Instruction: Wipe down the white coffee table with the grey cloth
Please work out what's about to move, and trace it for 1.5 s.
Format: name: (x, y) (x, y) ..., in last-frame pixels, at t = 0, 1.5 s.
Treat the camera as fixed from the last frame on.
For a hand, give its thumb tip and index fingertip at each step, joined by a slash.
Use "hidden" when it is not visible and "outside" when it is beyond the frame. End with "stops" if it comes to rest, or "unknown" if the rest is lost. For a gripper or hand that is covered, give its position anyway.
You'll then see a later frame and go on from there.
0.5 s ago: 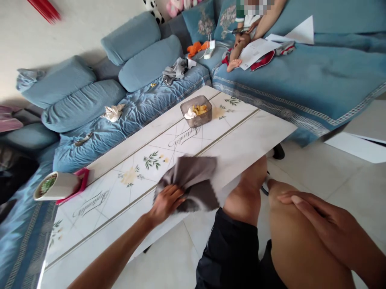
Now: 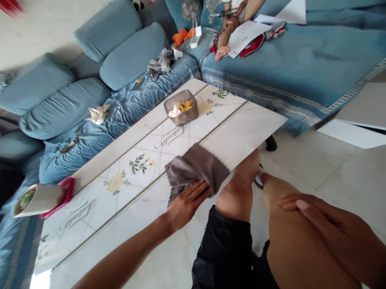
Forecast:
grey cloth: (197, 171) (265, 120)
left hand: (198, 199)/(211, 190) (266, 138)/(265, 122)
right hand: (297, 202)/(286, 204) (318, 207)/(300, 215)

